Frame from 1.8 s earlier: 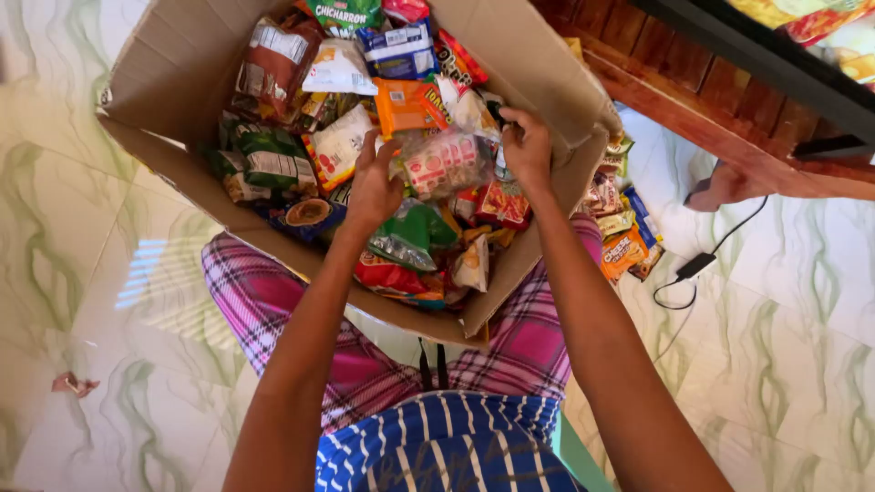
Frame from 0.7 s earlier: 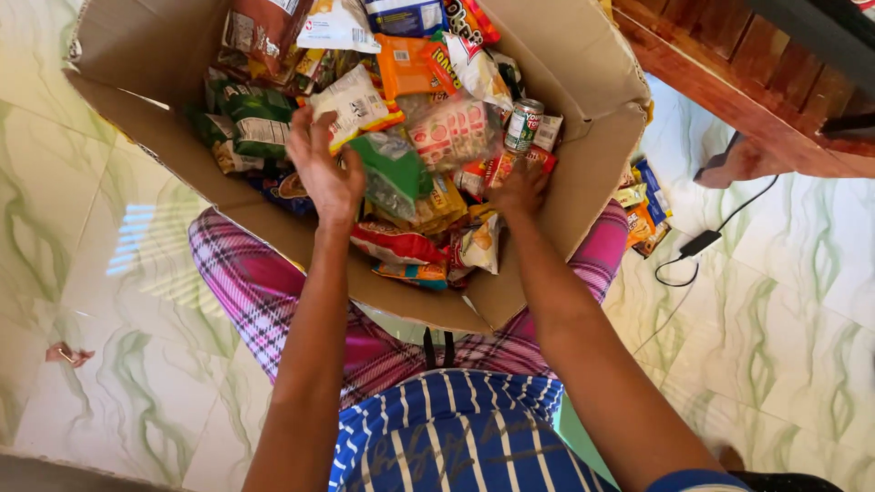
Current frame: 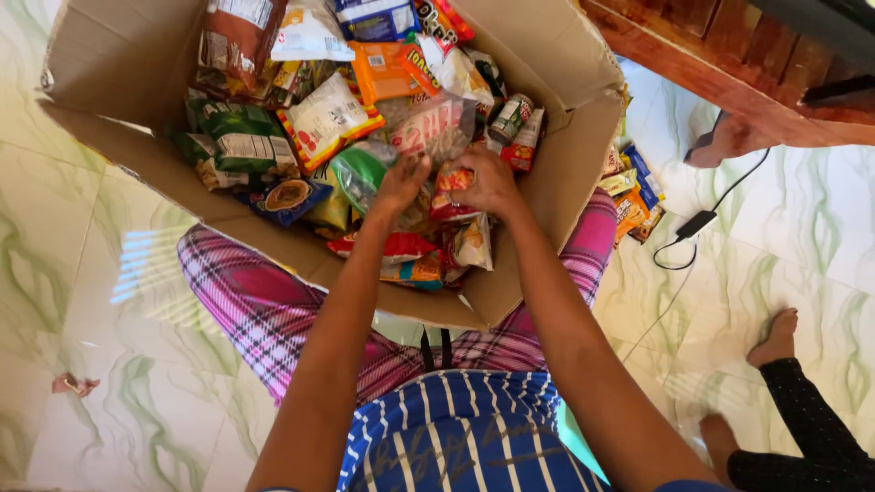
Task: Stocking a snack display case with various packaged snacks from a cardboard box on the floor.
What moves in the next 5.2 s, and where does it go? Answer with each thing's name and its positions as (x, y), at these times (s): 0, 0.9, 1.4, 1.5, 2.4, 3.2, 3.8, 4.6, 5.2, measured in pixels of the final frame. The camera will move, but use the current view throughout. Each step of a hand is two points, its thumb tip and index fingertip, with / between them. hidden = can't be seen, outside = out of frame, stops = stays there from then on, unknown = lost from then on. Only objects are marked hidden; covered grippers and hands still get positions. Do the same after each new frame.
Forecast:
red Oishi prawn crackers bag: (455, 191) (432, 188) (442, 167) (442, 168) (439, 186) (429, 148) (421, 154) (404, 146) (427, 136)
left hand: (427, 160)/(420, 153) (405, 144)/(413, 152) (455, 191)/(428, 152) (450, 191)/(434, 155) (405, 149)/(409, 151) (378, 145)/(375, 137) (382, 130)/(393, 133) (353, 132)/(367, 142) (366, 138)/(383, 137)
right hand: (453, 195)/(453, 166) (453, 141)/(453, 133) (474, 119)/(472, 119) (478, 119)/(475, 121) (459, 124)/(456, 127) (472, 114)/(464, 123) (476, 107)/(468, 131) (453, 122)/(452, 133) (479, 121)/(464, 118)

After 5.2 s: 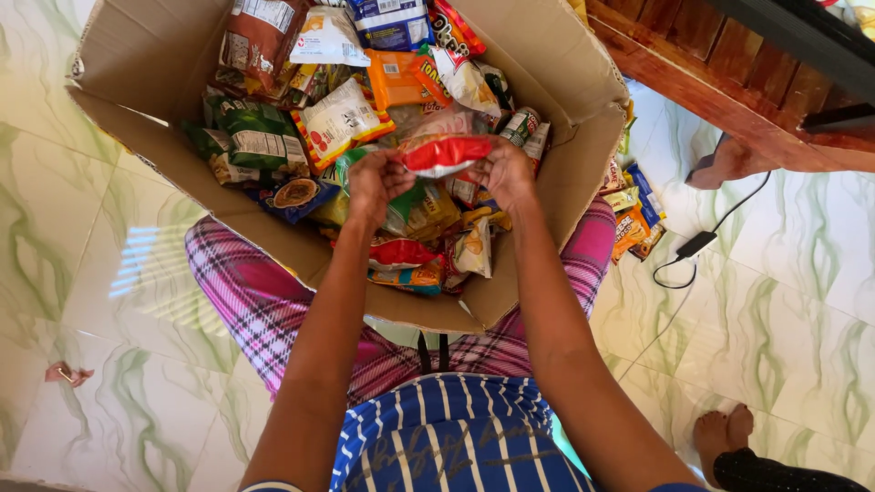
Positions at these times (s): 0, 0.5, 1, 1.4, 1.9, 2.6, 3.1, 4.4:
red Oishi prawn crackers bag: (444, 154) (446, 156) (446, 137) (529, 59) outside hidden hidden hidden
left hand: (383, 155)/(398, 154) (397, 154)/(395, 168) (434, 141)/(436, 133) (511, 86)/(495, 26) outside unknown
right hand: (491, 142)/(477, 139) (493, 135)/(491, 145) (440, 179)/(451, 167) (557, 93)/(562, 64) outside unknown

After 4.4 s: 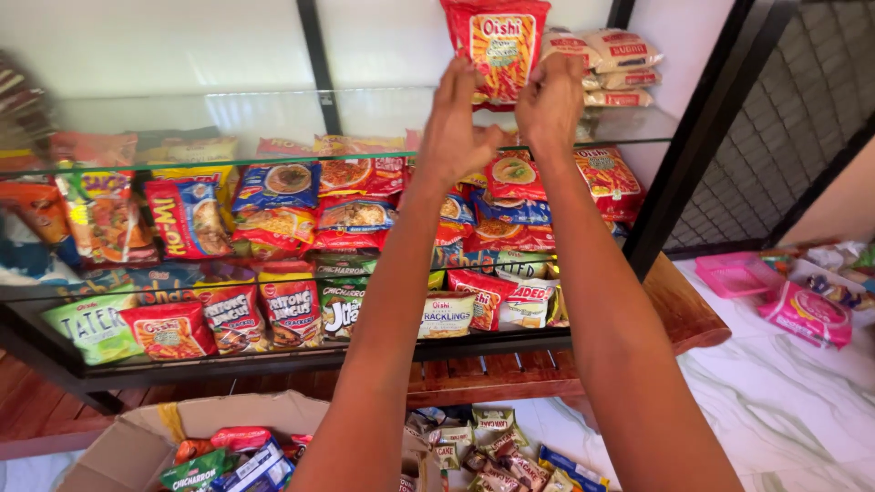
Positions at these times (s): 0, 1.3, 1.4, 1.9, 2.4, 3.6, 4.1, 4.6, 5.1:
green and clear candy bag: outside outside outside outside (376, 487) outside stops
left hand: (493, 129)/(479, 79) outside/(219, 473) outside outside outside outside outside outside outside
right hand: (538, 83)/(542, 74) (283, 449)/(258, 435) outside/(262, 482) outside (390, 419)/(379, 415) outside outside outside outside

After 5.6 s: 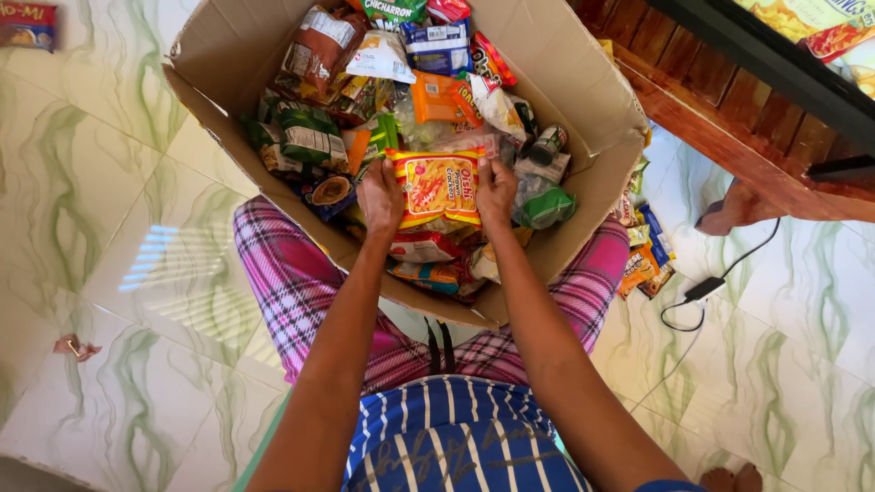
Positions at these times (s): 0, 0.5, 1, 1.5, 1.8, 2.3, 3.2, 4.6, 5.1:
yellow striped Oishi prawn crackers bag: (437, 187) (444, 205) (431, 177) (424, 192) (431, 181) (534, 91) hidden outside outside
left hand: (388, 157)/(388, 168) (443, 181)/(422, 175) (414, 150)/(378, 124) (402, 147)/(401, 152) (389, 144)/(358, 132) (503, 85)/(497, 76) unknown
right hand: (482, 154)/(480, 168) (463, 155)/(462, 165) (439, 188)/(445, 165) (422, 207)/(432, 189) (440, 182)/(446, 158) (547, 102)/(570, 67) unknown

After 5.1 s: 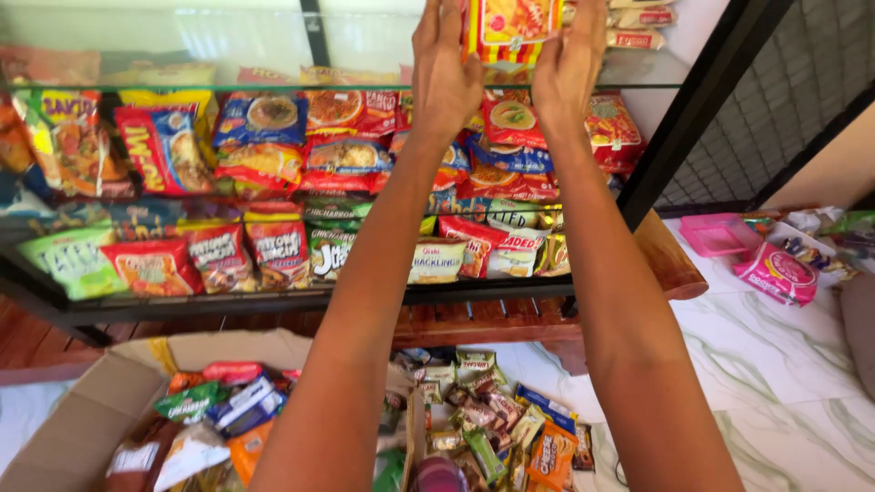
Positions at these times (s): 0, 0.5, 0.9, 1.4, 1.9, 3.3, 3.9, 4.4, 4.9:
strip of yellow sauce sachets: hidden hidden hidden hidden outside (218, 463) (221, 470) (229, 475) (235, 475)
left hand: (470, 52)/outside (383, 185)/(373, 127) (270, 361)/(241, 325) (226, 467)/(202, 444) outside outside/(255, 484) (230, 491)/outside (236, 488)/(223, 479) (235, 485)/(240, 477)
right hand: (560, 34)/outside (423, 165)/(433, 118) (311, 318)/(291, 282) (252, 399)/(221, 377) (233, 450)/(207, 440) (279, 438)/(276, 438) (277, 442)/(281, 439) (269, 455)/(267, 444) (263, 455)/(262, 438)

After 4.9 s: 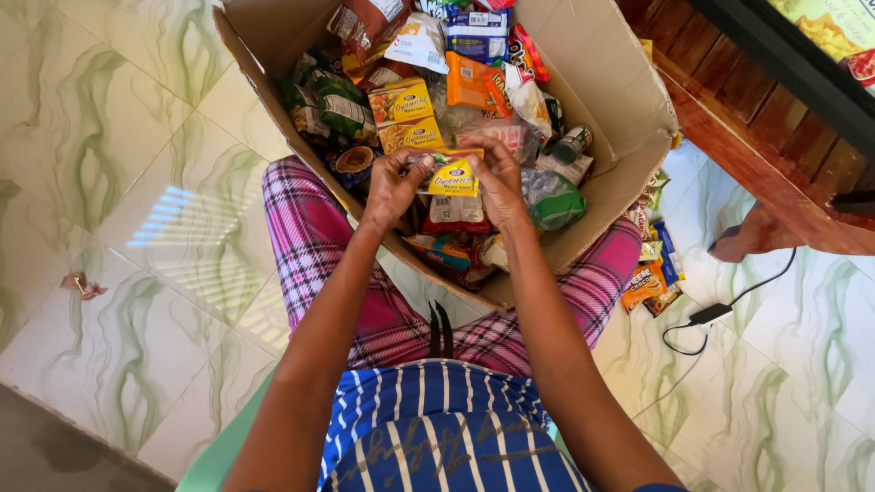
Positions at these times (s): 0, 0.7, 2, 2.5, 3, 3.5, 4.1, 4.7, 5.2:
strip of yellow sauce sachets: (435, 153) (434, 157) (429, 143) (436, 150) (442, 154) (445, 157) (453, 155) (444, 164) (508, 102)
left hand: (431, 160)/(435, 158) (440, 176)/(445, 158) (427, 156)/(435, 144) (442, 167)/(444, 157) (443, 172)/(435, 159) (443, 156)/(424, 153) (408, 149)/(434, 173) (437, 166)/(430, 157) (490, 108)/(486, 63)
right hand: (467, 157)/(471, 144) (452, 179)/(445, 159) (480, 179)/(479, 168) (467, 151)/(466, 149) (466, 150)/(465, 141) (483, 140)/(477, 145) (492, 138)/(487, 145) (462, 155)/(475, 157) (537, 90)/(534, 84)

